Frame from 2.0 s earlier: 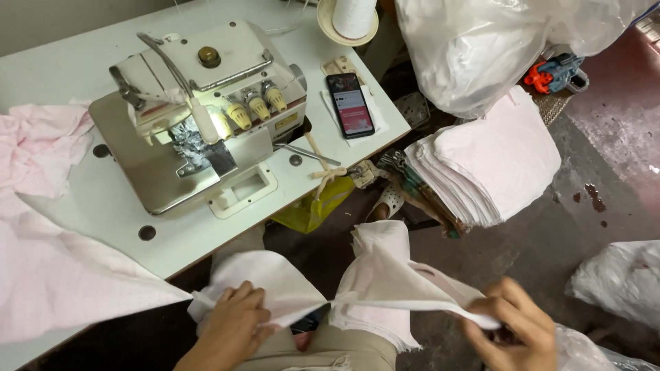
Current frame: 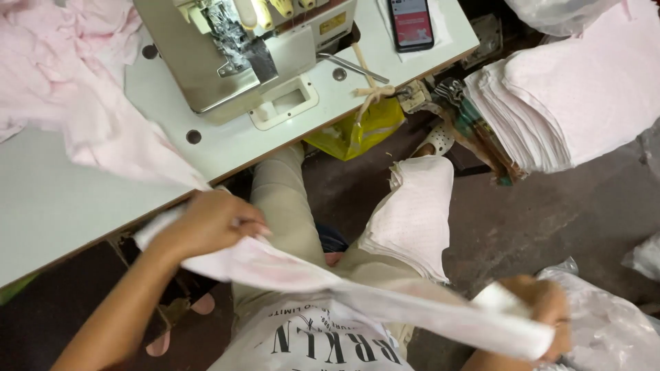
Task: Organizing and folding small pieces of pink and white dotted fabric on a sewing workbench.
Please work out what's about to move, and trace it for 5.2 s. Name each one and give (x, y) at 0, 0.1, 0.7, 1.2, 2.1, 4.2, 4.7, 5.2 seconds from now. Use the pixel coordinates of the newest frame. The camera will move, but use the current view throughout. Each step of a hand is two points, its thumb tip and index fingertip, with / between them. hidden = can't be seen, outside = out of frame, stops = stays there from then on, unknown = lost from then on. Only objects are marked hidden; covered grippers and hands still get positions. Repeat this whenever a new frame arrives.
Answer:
pale pink fabric piece: (443, 314) (464, 303) (456, 243) (433, 202) (412, 204) hidden hidden hidden
pale pink fabric piece: (253, 264) (277, 277) (321, 240) (308, 188) (372, 270) (397, 186) hidden hidden
pale pink fabric piece: (119, 139) (119, 139) (119, 139) (119, 139) (160, 178) (343, 246) (438, 231) (438, 231)
pale pink fabric piece: hidden hidden hidden hidden hidden (129, 126) (479, 334) (496, 192)
pink dotted white fabric piece: hidden hidden hidden hidden hidden outside (291, 306) (323, 177)
black thread snips: hidden (589, 297) (601, 263) (569, 270) (507, 281) (407, 245) outside (563, 283)
left hand: (269, 235)/(272, 241) (293, 252)/(296, 258) (357, 183)/(343, 187) (333, 245)/(328, 244) (241, 216)/(236, 213) unknown
right hand: (496, 309)/(493, 318) (501, 314)/(496, 320) (579, 233)/(581, 235) (455, 266)/(459, 273) (482, 286)/(493, 270) (369, 245)/(365, 244) outside (559, 259)/(559, 253)

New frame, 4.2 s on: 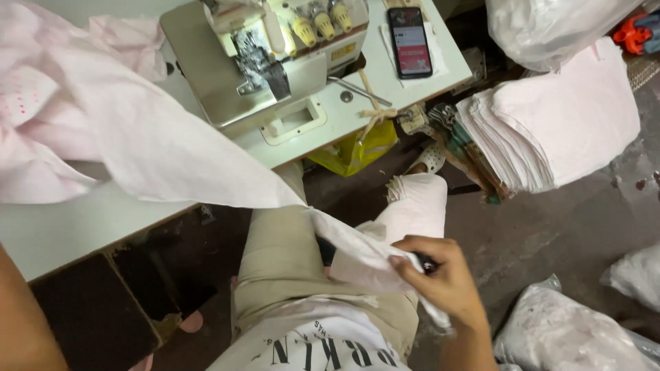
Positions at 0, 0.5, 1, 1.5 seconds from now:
pale pink fabric piece: (369, 263) (461, 249) (461, 249) hidden
pale pink fabric piece: (170, 149) (499, 348) (499, 216) (421, 232)
pink dotted white fabric piece: (26, 103) (337, 315) (361, 198) (322, 233)
black thread snips: (426, 264) outside (567, 303) hidden
right hand: (390, 264)/(385, 262) outside (561, 279)/(561, 274) (452, 284)/(455, 282)

